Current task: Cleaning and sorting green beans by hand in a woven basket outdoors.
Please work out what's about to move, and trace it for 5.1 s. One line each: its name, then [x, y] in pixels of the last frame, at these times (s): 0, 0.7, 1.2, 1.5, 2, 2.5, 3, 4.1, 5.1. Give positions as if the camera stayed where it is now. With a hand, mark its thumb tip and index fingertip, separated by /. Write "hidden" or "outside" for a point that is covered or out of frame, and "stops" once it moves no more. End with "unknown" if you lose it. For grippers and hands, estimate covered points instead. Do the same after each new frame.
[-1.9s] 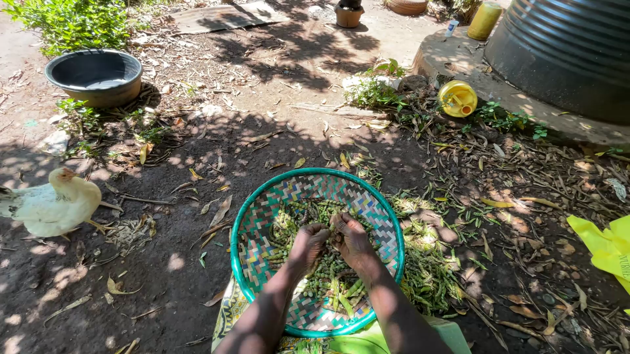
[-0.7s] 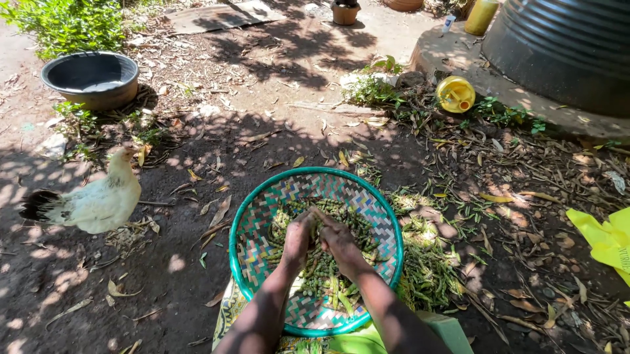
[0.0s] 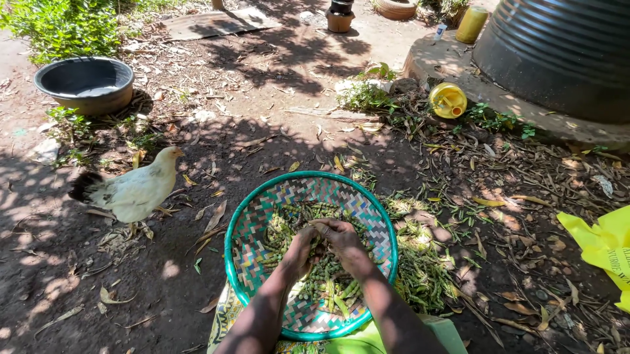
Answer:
green bean pod: [318, 227] [325, 230] [327, 231] [331, 231] hidden hidden hidden hidden hidden
green bean pod: hidden hidden hidden hidden hidden [327, 227] [327, 230] [322, 229] [315, 221]
left hand: [317, 228]/[325, 232] [325, 231]/[329, 231] [322, 232]/[326, 239] [323, 235]/[330, 242] [304, 221]/[311, 225] [320, 226]/[323, 230] [324, 229]/[327, 232] [318, 227]/[316, 232] [314, 220]/[320, 225]
right hand: [318, 225]/[312, 223] [324, 222]/[324, 223] [325, 222]/[326, 224] [337, 211]/[334, 219] [340, 221]/[342, 217] [329, 226]/[331, 224] [335, 220]/[331, 220] [327, 227]/[318, 219] [317, 233]/[318, 210]

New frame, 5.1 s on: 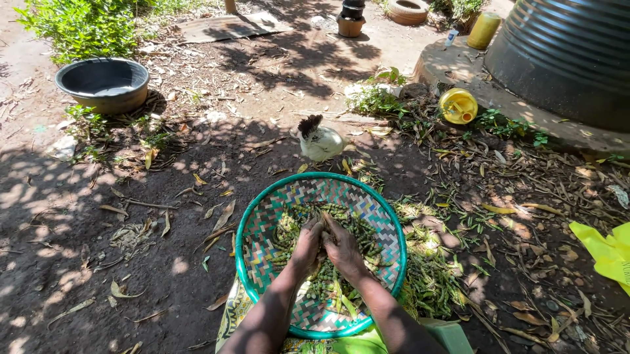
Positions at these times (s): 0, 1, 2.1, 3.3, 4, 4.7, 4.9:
green bean pod: [323, 222] [342, 227] hidden hidden hidden hidden hidden
left hand: [322, 221]/[328, 226] [334, 237]/[337, 239] [306, 217]/[316, 221] [334, 233]/[337, 235] [339, 234]/[344, 234] [339, 232]/[342, 240] [333, 231]/[336, 233]
right hand: [324, 234]/[326, 212] [344, 222]/[341, 221] [324, 234]/[329, 224] [340, 219]/[338, 221] stops

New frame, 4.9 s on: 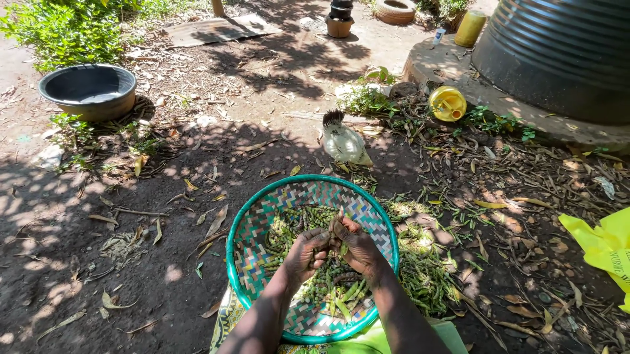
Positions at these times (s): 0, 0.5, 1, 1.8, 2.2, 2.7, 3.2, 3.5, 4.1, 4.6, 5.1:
green bean pod: [337, 223] [332, 222] [320, 227] [316, 226] [322, 231] [337, 222] hidden hidden hidden hidden hidden
left hand: [326, 233]/[329, 235] [317, 227]/[321, 231] [325, 225]/[329, 228] [316, 221]/[328, 223] [324, 234]/[334, 228] [322, 226]/[329, 232] [290, 217]/[303, 222] [313, 225]/[325, 232] [332, 237]/[338, 241] [326, 234]/[330, 239] [328, 231]/[332, 238]
right hand: [338, 223]/[333, 227] [333, 223]/[327, 216] [325, 235]/[320, 212] [325, 236]/[316, 213] [324, 235]/[316, 228] [351, 213]/[345, 217] [354, 225]/[355, 222] [343, 242]/[340, 231] [337, 230]/[335, 227] stops

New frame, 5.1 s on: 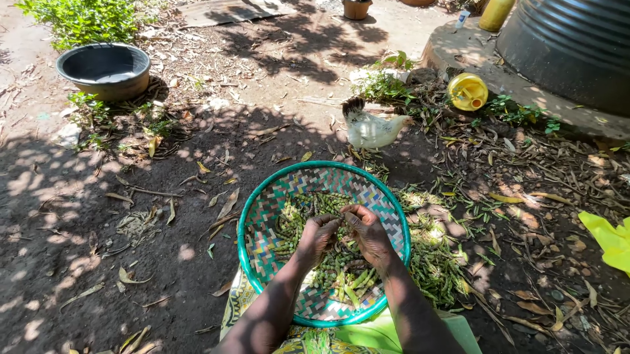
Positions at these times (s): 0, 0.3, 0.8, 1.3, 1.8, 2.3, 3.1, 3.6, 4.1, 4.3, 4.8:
green bean pod: [343, 217] [344, 220] [341, 226] [345, 223] [342, 225] [342, 223] [338, 220] [340, 218] [339, 218] [342, 220] [416, 200]
left hand: [339, 220]/[343, 227] [340, 224]/[342, 232] [341, 228]/[340, 234] [341, 222]/[345, 228] [340, 227]/[343, 230] [340, 229]/[342, 231] [335, 220]/[337, 225] [337, 215]/[341, 231] [343, 229]/[347, 230] [341, 231]/[348, 227] [308, 205]/[319, 207]
right hand: [348, 217]/[344, 213] [351, 216]/[348, 215] [349, 221]/[344, 222] [350, 216]/[348, 215] [348, 219]/[345, 220] [342, 219]/[341, 219] [343, 223]/[340, 218] [344, 219]/[344, 214] [340, 220]/[346, 206] [341, 218]/[339, 212] [405, 190]/[408, 194]

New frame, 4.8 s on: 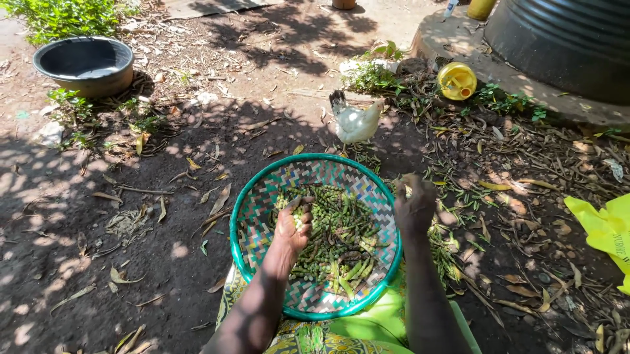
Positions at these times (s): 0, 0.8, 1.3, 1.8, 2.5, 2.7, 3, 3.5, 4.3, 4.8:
green bean pod: hidden hidden hidden hidden hidden hidden hidden [360, 206] [354, 199] [338, 203]
left hand: [298, 197]/[310, 198] [290, 195]/[295, 196] [289, 198]/[293, 198] [294, 200]/[299, 200] [303, 204]/[309, 206] [303, 206]/[308, 209] [301, 200]/[307, 204] [301, 199]/[309, 202] [328, 204]/[336, 201] [328, 207]/[333, 215]
right hand: [395, 179]/[398, 183] [310, 275]/[312, 236] [325, 214]/[330, 185] [379, 173]/[397, 149] [391, 204]/[393, 191] [354, 192]/[358, 181] [322, 226]/[329, 201] [344, 210]/[343, 212] [344, 197]/[334, 193] [343, 199]/[331, 194]

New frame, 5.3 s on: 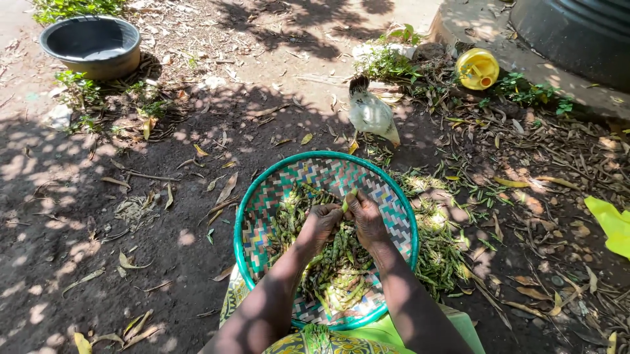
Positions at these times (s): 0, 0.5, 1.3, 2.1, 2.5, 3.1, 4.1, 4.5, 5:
green bean pod: [348, 201] [345, 200] [332, 203] [344, 206] [346, 208] hidden hidden hidden hidden
green bean pod: hidden hidden hidden hidden hidden hidden [352, 202] [351, 203] [340, 204]
left hand: [342, 209]/[345, 219] [341, 209]/[341, 214] [332, 197]/[342, 206] [345, 210]/[349, 215] [339, 210]/[347, 209] [317, 185]/[330, 193] [348, 213]/[352, 219] [346, 212]/[346, 215] [343, 203]/[348, 200]
right hand: [349, 195]/[346, 205] [340, 202]/[336, 209] [341, 210]/[332, 192] [345, 202]/[342, 202] [351, 196]/[347, 197] [347, 233]/[349, 230] [352, 199]/[349, 204] [346, 205]/[344, 204] [340, 211]/[332, 193]

